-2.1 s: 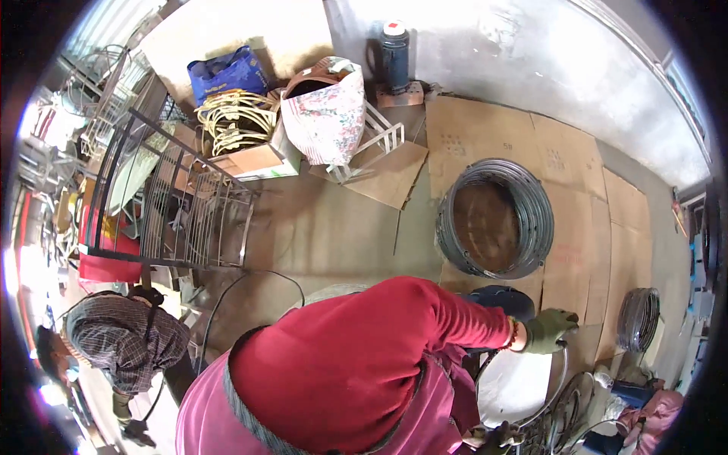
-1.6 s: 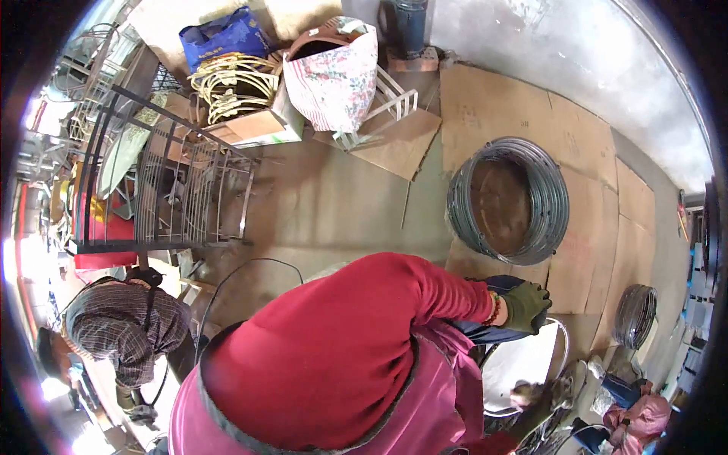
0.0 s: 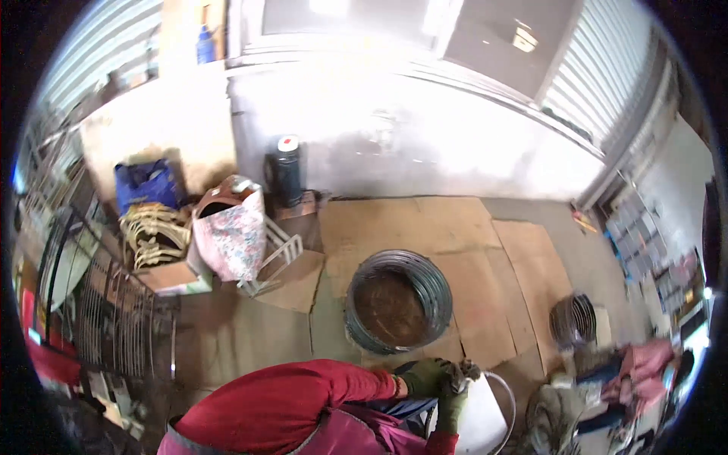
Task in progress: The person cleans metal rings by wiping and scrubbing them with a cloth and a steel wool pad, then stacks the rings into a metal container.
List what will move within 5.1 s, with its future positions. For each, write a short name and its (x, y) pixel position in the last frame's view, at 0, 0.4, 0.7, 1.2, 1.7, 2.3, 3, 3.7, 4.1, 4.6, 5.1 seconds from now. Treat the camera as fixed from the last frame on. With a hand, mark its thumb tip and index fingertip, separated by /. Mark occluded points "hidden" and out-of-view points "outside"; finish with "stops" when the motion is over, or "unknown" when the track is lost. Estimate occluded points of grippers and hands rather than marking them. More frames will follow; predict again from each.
stained pinkish cloth rag: (461, 375) (469, 411) (442, 442) (478, 439) (494, 421) outside outside outside hidden hidden hidden
left hand: (446, 384)/(450, 373) (442, 386)/(451, 364) (442, 414)/(472, 393) (477, 438)/(482, 441) (498, 423)/(505, 422) outside outside outside outside (425, 408)/(436, 402) (423, 404)/(425, 412)
right hand: (444, 374)/(453, 364) (476, 412)/(479, 406) (456, 443)/(454, 438) outside outside outside outside outside outside outside outside

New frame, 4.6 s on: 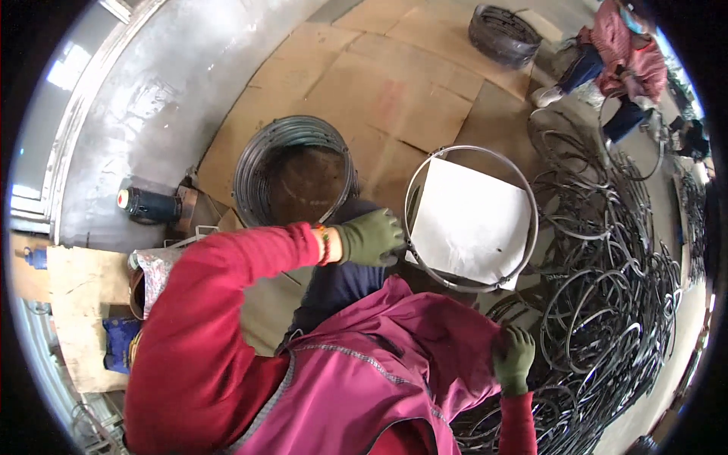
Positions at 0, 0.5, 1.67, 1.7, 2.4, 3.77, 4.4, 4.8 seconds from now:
steel wool pad: hidden hidden hidden hidden outside (517, 277) (547, 260) (564, 271)
left hand: (390, 260)/(396, 242) (370, 269)/(388, 270) (540, 232)/(529, 228) (546, 234)/(534, 230) (575, 225)/(565, 221) (524, 262)/(519, 259) (544, 262)/(538, 254) (552, 281)/(561, 259)
right hand: (492, 346)/(504, 329) (498, 346)/(494, 331) outside outside outside (518, 305)/(520, 297) (545, 268)/(553, 266) (560, 285)/(554, 272)

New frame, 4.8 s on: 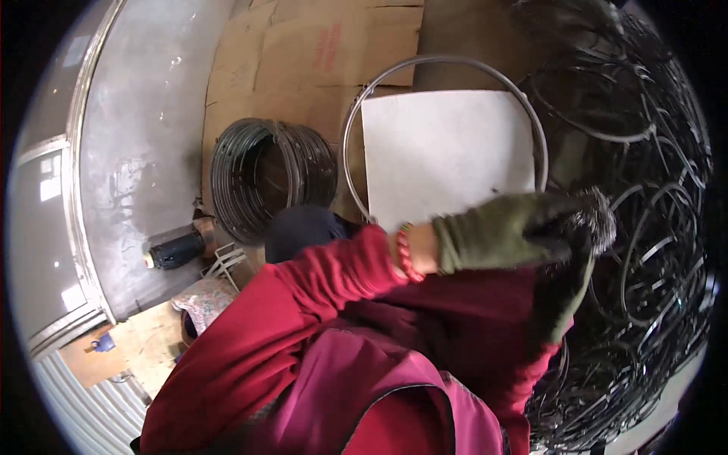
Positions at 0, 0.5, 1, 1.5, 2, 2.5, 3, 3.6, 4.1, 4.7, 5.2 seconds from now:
silver metal ring: (445, 148) (449, 147) (441, 152) (415, 153) (368, 180) (371, 185) (377, 187) (385, 182) (388, 175) (397, 170) (393, 177)
steel wool pad: (589, 224) (440, 295) (417, 312) (415, 310) (452, 304) (421, 282) (438, 281) (425, 282) (439, 288) (413, 282) (448, 285)
left hand: (562, 257)/(579, 210) (349, 168)/(358, 170) (338, 155)/(351, 169) (299, 147)/(323, 173) (239, 186)/(282, 214) (248, 198)/(299, 227) (255, 207)/(309, 228) (265, 208)/(322, 231) (259, 201)/(316, 219) (250, 184)/(299, 211) (258, 182)/(293, 211)
right hand: (587, 245)/(580, 218) (437, 292)/(440, 275) (413, 304)/(417, 290) (413, 304)/(415, 289) (440, 320)/(479, 286) (423, 294)/(439, 263) (434, 294)/(456, 265) (427, 300)/(447, 272) (432, 302)/(456, 274) (410, 306)/(432, 280) (442, 301)/(472, 269)

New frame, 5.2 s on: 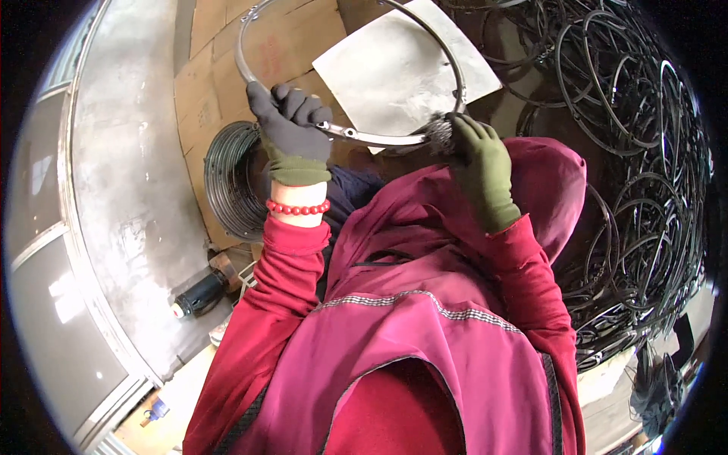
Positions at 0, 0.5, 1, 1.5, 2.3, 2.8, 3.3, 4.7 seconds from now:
silver metal ring: (350, 66) (354, 67) (352, 74) (356, 74) (373, 40) (452, 44) (356, 40) (348, 102)
steel wool pad: (442, 134) (408, 147) (478, 134) (574, 206) (492, 358) (509, 385) hidden hidden
left hand: (248, 80)/(281, 99) (247, 94)/(278, 113) (243, 105)/(274, 118) (245, 91)/(261, 115) (219, 40)/(218, 73) (224, 44)/(230, 93) (95, 167)/(154, 210) (196, 93)/(210, 103)
right hand: (447, 155)/(452, 108) (426, 161)/(417, 123) (502, 122)/(479, 106) (602, 212)/(591, 181) (505, 364)/(505, 355) (523, 382)/(519, 373) (517, 287)/(511, 284) (518, 290)/(517, 284)

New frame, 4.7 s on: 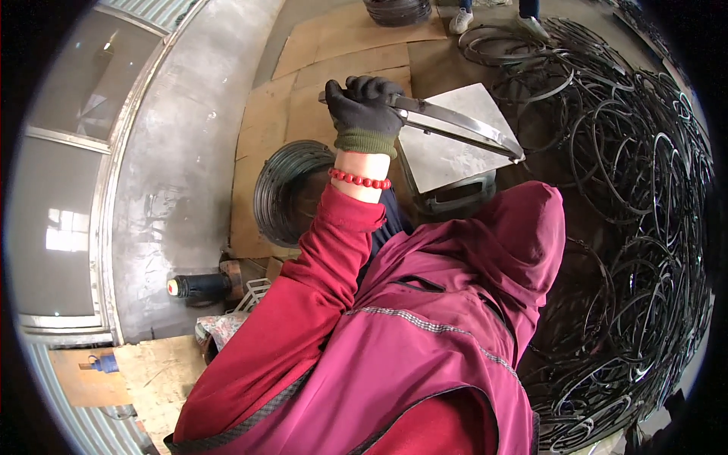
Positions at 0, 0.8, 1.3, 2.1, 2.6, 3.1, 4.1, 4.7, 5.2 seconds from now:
silver metal ring: (423, 123) (432, 119) (396, 100) (439, 69) (434, 73) (414, 93) (405, 106) (408, 119) (431, 105)
stained pinkish cloth rag: hidden hidden hidden hidden hidden (631, 206) (468, 106) (450, 86) (467, 73)
left hand: (331, 79)/(343, 86) (365, 27)/(398, 32) (329, 16)/(344, 21) (342, 20)/(375, 17) (334, 35)/(361, 28) (328, 67)/(355, 58) (354, 99)/(384, 98) (350, 75)/(376, 79) (409, 65)/(397, 29)
right hand: (513, 359)/(512, 354) (535, 263)/(542, 257) (506, 300)/(508, 293) (515, 270)/(514, 268) (522, 279)/(524, 274) (640, 204)/(631, 187) (486, 71)/(478, 67) (452, 101)/(457, 51) (465, 75)/(481, 58)

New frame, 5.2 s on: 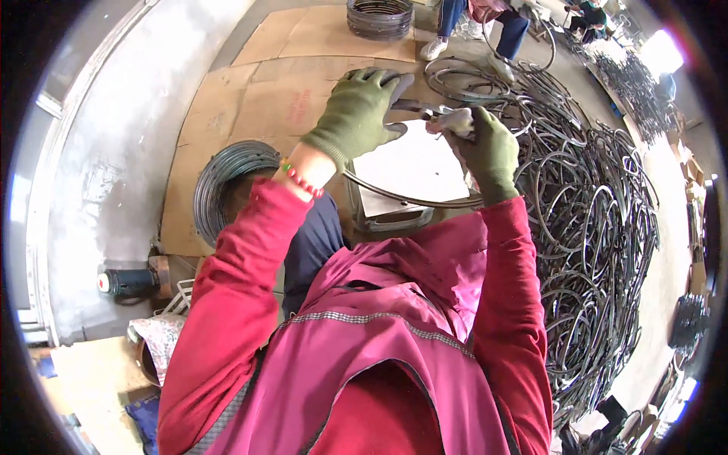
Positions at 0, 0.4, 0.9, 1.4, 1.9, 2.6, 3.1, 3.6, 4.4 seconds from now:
silver metal ring: (415, 151) (432, 146) (417, 142) (420, 146) (413, 146) (428, 166) (404, 149) (429, 133) (414, 145)
stained pinkish cloth rag: (453, 127) (451, 122) (477, 161) (474, 155) (469, 155) (444, 133) (458, 171) (496, 139) (523, 146)
left hand: (408, 110)/(412, 75) (410, 118)/(411, 102) (383, 104)/(394, 89) (379, 104)/(389, 92) (366, 103)/(380, 89) (367, 106)/(379, 93) (348, 99)/(359, 90) (348, 115)/(369, 62) (407, 130)/(419, 96)
right hand: (451, 129)/(470, 116) (427, 114)/(431, 104) (476, 157)/(484, 142) (469, 153)/(483, 139) (464, 145)/(468, 140) (448, 141)/(457, 136) (461, 180)/(466, 162) (496, 140)/(508, 121) (554, 151)/(552, 140)

